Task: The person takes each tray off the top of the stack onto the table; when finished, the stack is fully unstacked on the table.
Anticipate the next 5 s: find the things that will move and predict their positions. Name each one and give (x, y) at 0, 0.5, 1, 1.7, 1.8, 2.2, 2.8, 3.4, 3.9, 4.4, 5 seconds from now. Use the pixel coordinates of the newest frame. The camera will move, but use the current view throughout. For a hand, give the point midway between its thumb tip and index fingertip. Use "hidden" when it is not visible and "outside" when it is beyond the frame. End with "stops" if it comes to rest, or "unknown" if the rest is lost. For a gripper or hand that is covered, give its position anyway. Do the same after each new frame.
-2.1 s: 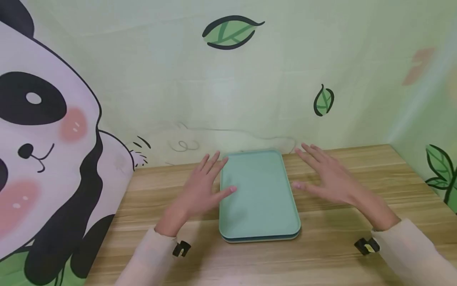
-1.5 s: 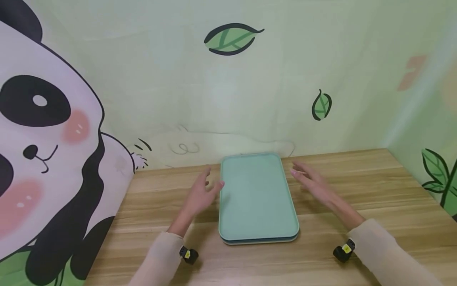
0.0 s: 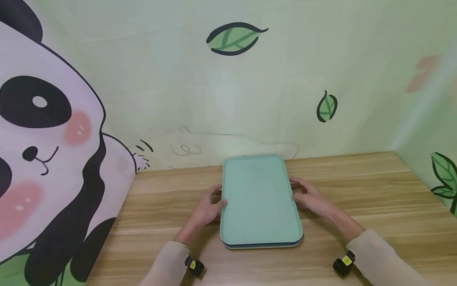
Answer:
mint green tray: (260, 199) (260, 198) (260, 199) (252, 199) (252, 199) (252, 199) (239, 197) (211, 191) (184, 194) (174, 203) (169, 206)
left hand: (223, 189) (223, 189) (223, 192) (218, 191) (218, 192) (218, 194) (205, 191) (180, 186) (156, 192) (148, 200) (144, 201)

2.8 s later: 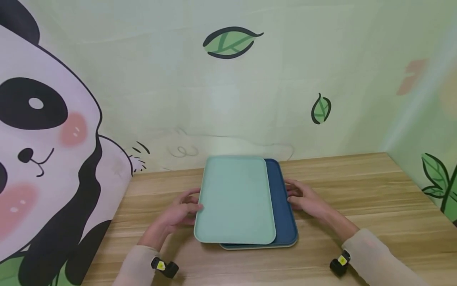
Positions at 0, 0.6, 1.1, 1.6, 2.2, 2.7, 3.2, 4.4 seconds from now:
mint green tray: (236, 198) (207, 192) (181, 196) (171, 205) (166, 208) stops
left hand: (202, 193) (176, 188) (153, 194) (144, 202) (141, 203) (138, 206) stops

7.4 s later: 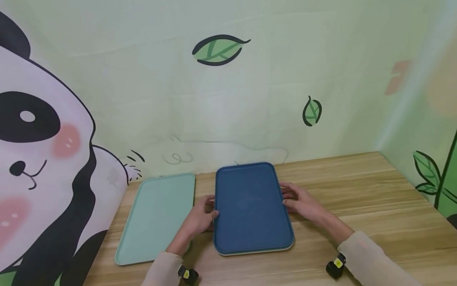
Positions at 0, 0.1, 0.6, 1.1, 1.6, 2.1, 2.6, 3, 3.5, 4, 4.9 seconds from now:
dark blue tray: (252, 207) (252, 207) (251, 208) (239, 208) (233, 208) (233, 208) (230, 208) stops
left hand: (216, 199) (215, 199) (215, 199) (205, 199) (198, 199) (196, 196) (194, 196) stops
right hand: (274, 188) (274, 188) (274, 189) (264, 191) (259, 191) (259, 191) (256, 190) (253, 190) stops

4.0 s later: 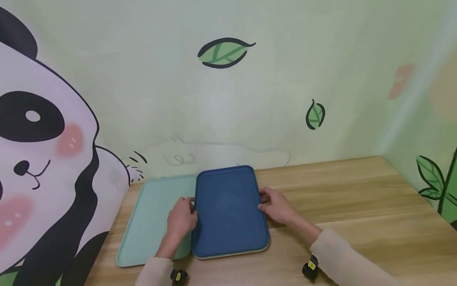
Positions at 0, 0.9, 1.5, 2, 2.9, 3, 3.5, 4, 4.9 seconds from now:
dark blue tray: (229, 211) (229, 209) (229, 206) (229, 206) (273, 203) (281, 205) (301, 200) (304, 204) (302, 205)
right hand: (254, 193) (255, 193) (252, 187) (252, 187) (292, 184) (300, 185) (319, 185) stops

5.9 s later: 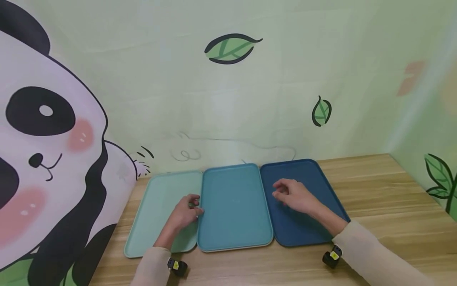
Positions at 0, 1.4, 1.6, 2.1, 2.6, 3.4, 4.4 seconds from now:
teal tray: (233, 207) (233, 207) (233, 207) (233, 207) (237, 205) (239, 206) (291, 199)
right hand: (267, 186) (259, 193) (259, 193) (260, 193) (258, 188) (257, 186) (307, 181)

